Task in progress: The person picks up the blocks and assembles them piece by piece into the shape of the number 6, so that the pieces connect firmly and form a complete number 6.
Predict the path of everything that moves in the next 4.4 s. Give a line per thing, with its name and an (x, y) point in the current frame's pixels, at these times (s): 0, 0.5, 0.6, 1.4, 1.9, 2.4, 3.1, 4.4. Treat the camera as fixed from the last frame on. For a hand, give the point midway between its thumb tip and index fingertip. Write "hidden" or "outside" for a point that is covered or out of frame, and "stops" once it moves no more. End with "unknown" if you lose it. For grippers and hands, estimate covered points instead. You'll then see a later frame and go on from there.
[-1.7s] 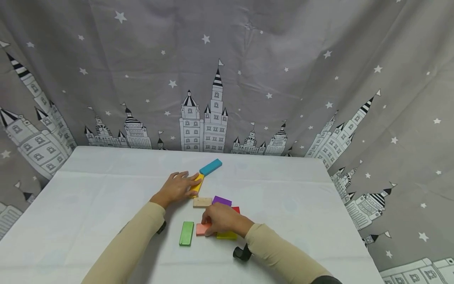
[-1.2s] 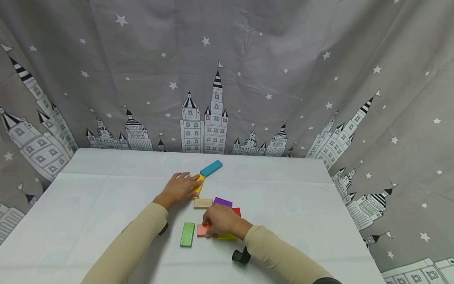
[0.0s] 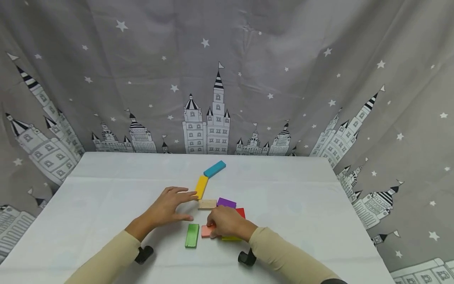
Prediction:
green block: (192, 235) (192, 235) (192, 235) (192, 236) (187, 227) (188, 217) (190, 212) (190, 208)
left hand: (188, 208) (184, 228) (184, 231) (184, 237) (179, 227) (180, 218) (180, 213) (181, 208)

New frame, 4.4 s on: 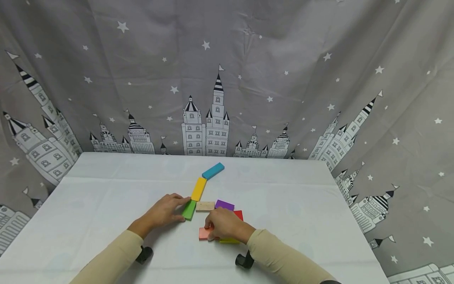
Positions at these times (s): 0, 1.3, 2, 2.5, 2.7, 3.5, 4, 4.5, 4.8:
pink block: (204, 234) (204, 234) (206, 233) (205, 233) (203, 232) (194, 231) (194, 233) (189, 231) (188, 230)
left hand: (179, 209) (188, 203) stops
right hand: (198, 234) (198, 233) (199, 234) (198, 233) (194, 232) (182, 234) (186, 234) (179, 232) (178, 231)

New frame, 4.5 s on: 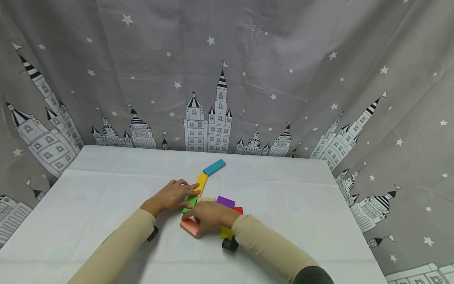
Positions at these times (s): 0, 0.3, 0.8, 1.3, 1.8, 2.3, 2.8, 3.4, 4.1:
right hand: (180, 228) (179, 227) (178, 226) (176, 226) (177, 227) (185, 222) (208, 224) (220, 233) (213, 234)

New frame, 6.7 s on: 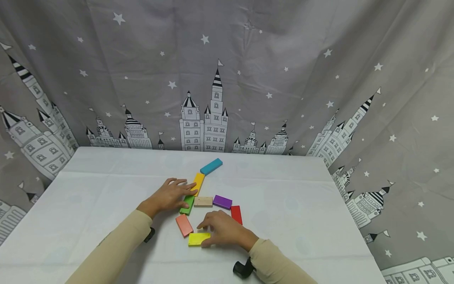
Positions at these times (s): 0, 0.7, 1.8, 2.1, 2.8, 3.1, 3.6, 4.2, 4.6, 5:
red block: (236, 215) (236, 216) (235, 221) (231, 224) (222, 228) (220, 229) stops
right hand: (192, 237) (222, 216) (226, 220) (222, 224) (213, 228) (210, 229) (209, 230) (209, 228) (215, 210) (213, 204)

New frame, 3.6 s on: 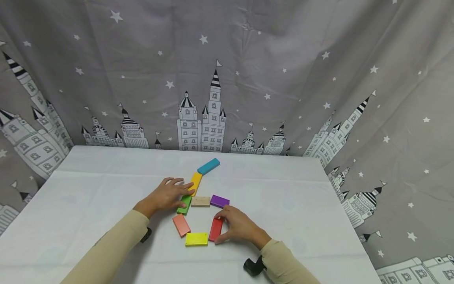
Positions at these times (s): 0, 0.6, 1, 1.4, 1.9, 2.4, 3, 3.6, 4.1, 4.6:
right hand: (206, 230) (206, 228) (213, 210) (211, 204) (209, 204) (211, 204) (210, 207) stops

